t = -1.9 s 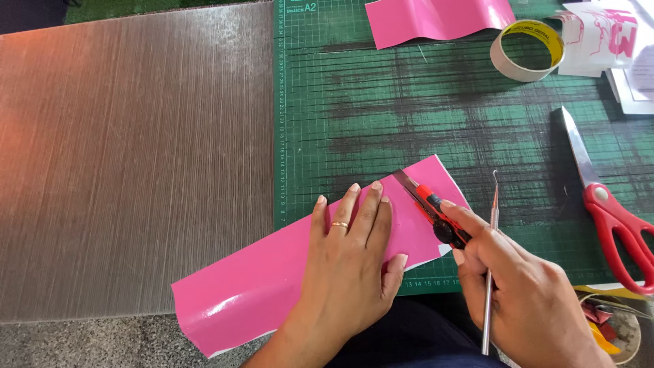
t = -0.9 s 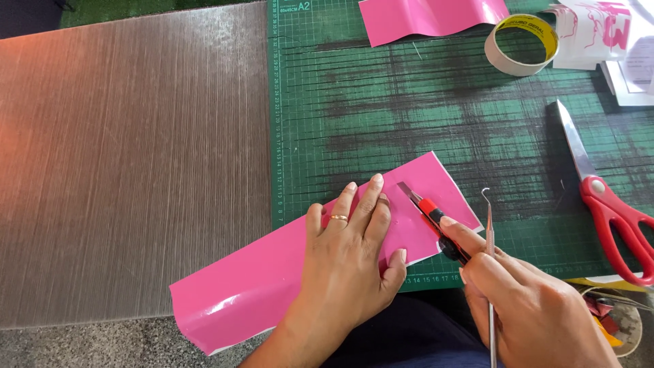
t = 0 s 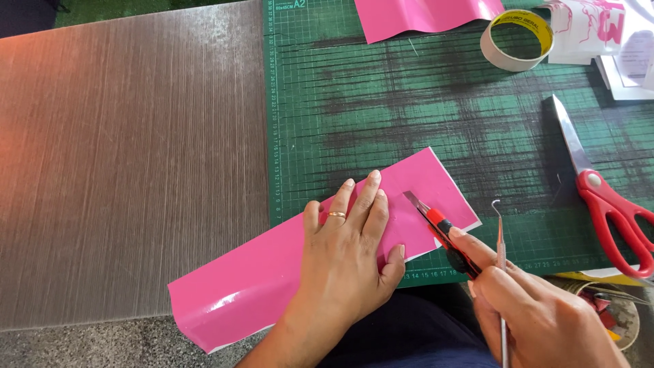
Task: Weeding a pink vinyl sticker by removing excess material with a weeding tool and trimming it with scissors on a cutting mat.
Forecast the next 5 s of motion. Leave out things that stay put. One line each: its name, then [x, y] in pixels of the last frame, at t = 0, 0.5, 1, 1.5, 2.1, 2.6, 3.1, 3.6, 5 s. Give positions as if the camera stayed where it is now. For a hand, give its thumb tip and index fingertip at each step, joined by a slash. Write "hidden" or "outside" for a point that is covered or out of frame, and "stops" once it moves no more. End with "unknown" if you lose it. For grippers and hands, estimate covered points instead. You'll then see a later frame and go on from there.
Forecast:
red and black utility knife: [447, 237] [457, 246] [462, 252] [469, 263] [476, 278] [480, 292] [493, 300] [431, 77] [305, 64]
metal weeding hook: [502, 288] [515, 294] [521, 300] [530, 311] [537, 326] [539, 343] [569, 347] [483, 121] [553, 236]
long pink vinyl sticker sheet: [315, 251] [315, 251] [315, 251] [316, 252] [317, 252] [317, 253] [318, 254] [322, 255] [326, 238]
left hand: [401, 249]/[381, 195] [401, 250]/[381, 198] [402, 249]/[381, 196] [402, 248]/[381, 196] [402, 246]/[382, 196] [402, 246]/[382, 196] [403, 246]/[383, 195] [404, 247]/[384, 198] [400, 262]/[431, 209]
right hand: [488, 289]/[489, 304] [501, 294]/[491, 294] [506, 308]/[535, 356] [520, 315]/[505, 334] [518, 336]/outside [538, 364]/outside outside/[503, 347] [458, 96]/[439, 53] [519, 219]/[506, 208]

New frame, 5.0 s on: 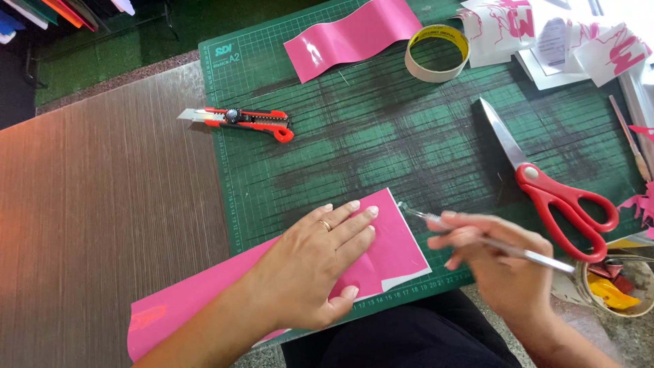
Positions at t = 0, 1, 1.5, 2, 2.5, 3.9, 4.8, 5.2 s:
metal weeding hook: [488, 240] [444, 280] [497, 232] [511, 242] [506, 271] [441, 294] [468, 290] [460, 294]
long pink vinyl sticker sheet: [278, 283] [272, 271] [279, 273] [279, 274] [283, 274] [276, 278] [277, 275] [280, 273]
jagged pink vinyl scrap: hidden hidden [400, 212] [403, 218] [392, 217] [394, 239] [397, 245] [392, 245]
left hand: [355, 292]/[375, 234] [364, 285]/[389, 228] [368, 282]/[389, 231] [370, 284]/[388, 242] [375, 239]/[383, 229] [388, 231]/[390, 232] [384, 251]/[384, 253] [385, 250]/[377, 259]
right hand: [455, 230]/[444, 220] [409, 252]/[420, 267] [440, 215]/[462, 230] [452, 225]/[473, 241] [438, 246]/[456, 254] [407, 259]/[420, 271] [441, 260]/[458, 284] [437, 260]/[455, 287]

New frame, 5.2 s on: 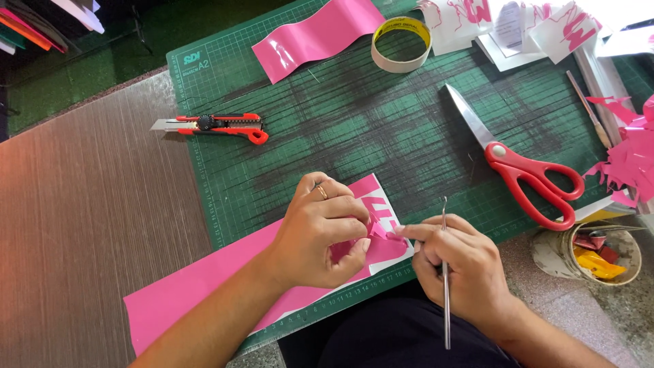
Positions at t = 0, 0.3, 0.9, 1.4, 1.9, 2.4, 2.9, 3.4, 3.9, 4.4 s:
metal weeding hook: [446, 273] [442, 275] [438, 271] [440, 267] [439, 266] [488, 264] [559, 193] [613, 343] [562, 339] [566, 335]
red-handled scissors: [501, 156] [501, 156] [501, 156] [501, 156] [501, 156] [501, 156] [502, 160] [537, 318] [491, 317] [492, 312]
long pink vinyl sticker sheet: [268, 271] [269, 270] [271, 269] [270, 270] [269, 270] [270, 268] [264, 274] [257, 279] stops
jagged pink vinyl scrap: [375, 231] [374, 230] [369, 229] [369, 234] [368, 237] [372, 239] [370, 242] [370, 246] stops
left hand: [369, 237]/[362, 246] [373, 233]/[353, 247] [370, 238]/[350, 250] [369, 248]/[331, 260] [363, 253]/[334, 266] [362, 251]/[373, 245] [358, 249]/[377, 237] stops
right hand: [421, 243]/[440, 266] [422, 240]/[428, 263] [402, 239]/[425, 262] [403, 237]/[403, 237] [401, 239]/[402, 236] [462, 214]/[482, 253] [532, 206]/[559, 193] [538, 332]/[589, 363] [515, 334]/[550, 338] [522, 328]/[538, 329]

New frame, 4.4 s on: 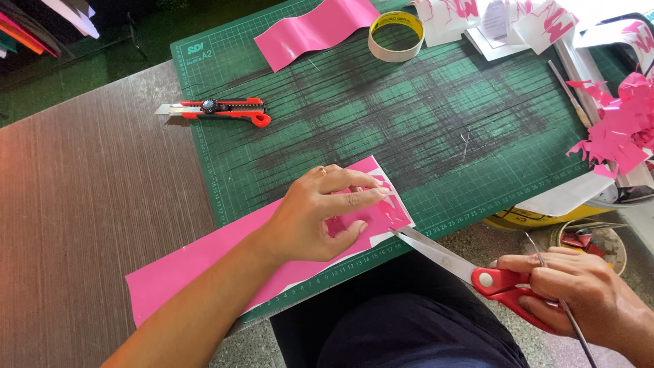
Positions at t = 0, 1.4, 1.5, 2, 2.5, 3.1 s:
metal weeding hook: [560, 298] [572, 212] [554, 192] [482, 250] [478, 268] [523, 291]
red-handled scissors: [490, 282] [505, 163] [498, 151] stops
jagged pink vinyl scrap: [380, 211] [368, 178] [369, 179] [414, 232] [414, 250] [440, 263]
left hand: [363, 217]/[384, 198] [349, 193]/[360, 156] [347, 191]/[359, 158] [386, 245]/[409, 229] [387, 269]/[407, 252] [396, 265]/[417, 261]
right hand: [519, 295]/[534, 296] [529, 186]/[536, 165] [525, 173]/[538, 170] [411, 262]/[478, 252] [413, 263]/[447, 284] [459, 285]/[505, 313]

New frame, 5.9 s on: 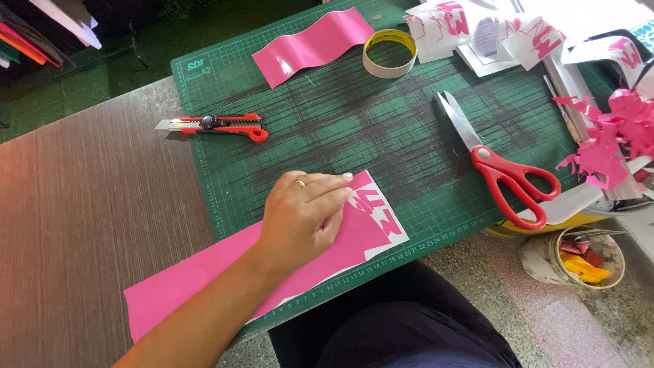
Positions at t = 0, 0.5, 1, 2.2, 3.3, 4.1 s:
metal weeding hook: hidden hidden hidden [428, 220] [428, 229] [387, 229]
small pink vinyl strip scrap: [359, 180] [359, 180] [359, 180] [363, 186] [322, 202] [334, 211]
left hand: [340, 200]/[350, 197] [336, 197]/[347, 192] [350, 207]/[358, 192] [369, 231]/[370, 198] [303, 210]/[310, 201] [315, 218]/[326, 201]

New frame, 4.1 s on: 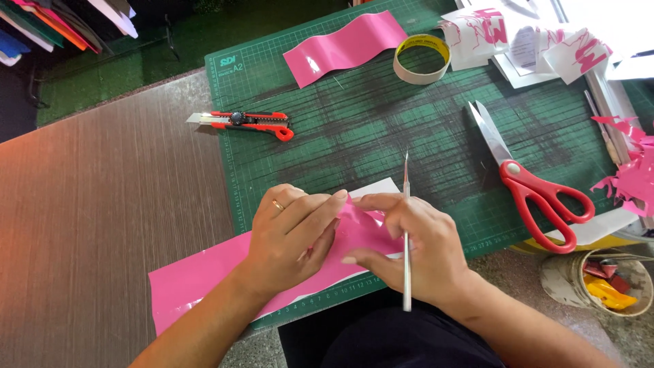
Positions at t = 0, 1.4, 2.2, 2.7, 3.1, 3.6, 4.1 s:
metal weeding hook: [407, 233] hidden [417, 241] [418, 241] [418, 242] [425, 238] [426, 238]
small pink vinyl strip scrap: [353, 210] [622, 175] hidden hidden hidden hidden hidden
left hand: [334, 216]/[348, 199] [352, 235]/[342, 224] [350, 239]/[352, 226] [350, 239]/[351, 225] [349, 239]/[352, 224] [350, 238]/[353, 223] [347, 232]/[353, 232]
right hand: [348, 244]/[396, 243] outside/[621, 173] [390, 231]/[399, 241] [392, 234]/[399, 244] [393, 234]/[399, 244] [398, 230]/[404, 234] [400, 231]/[406, 238]

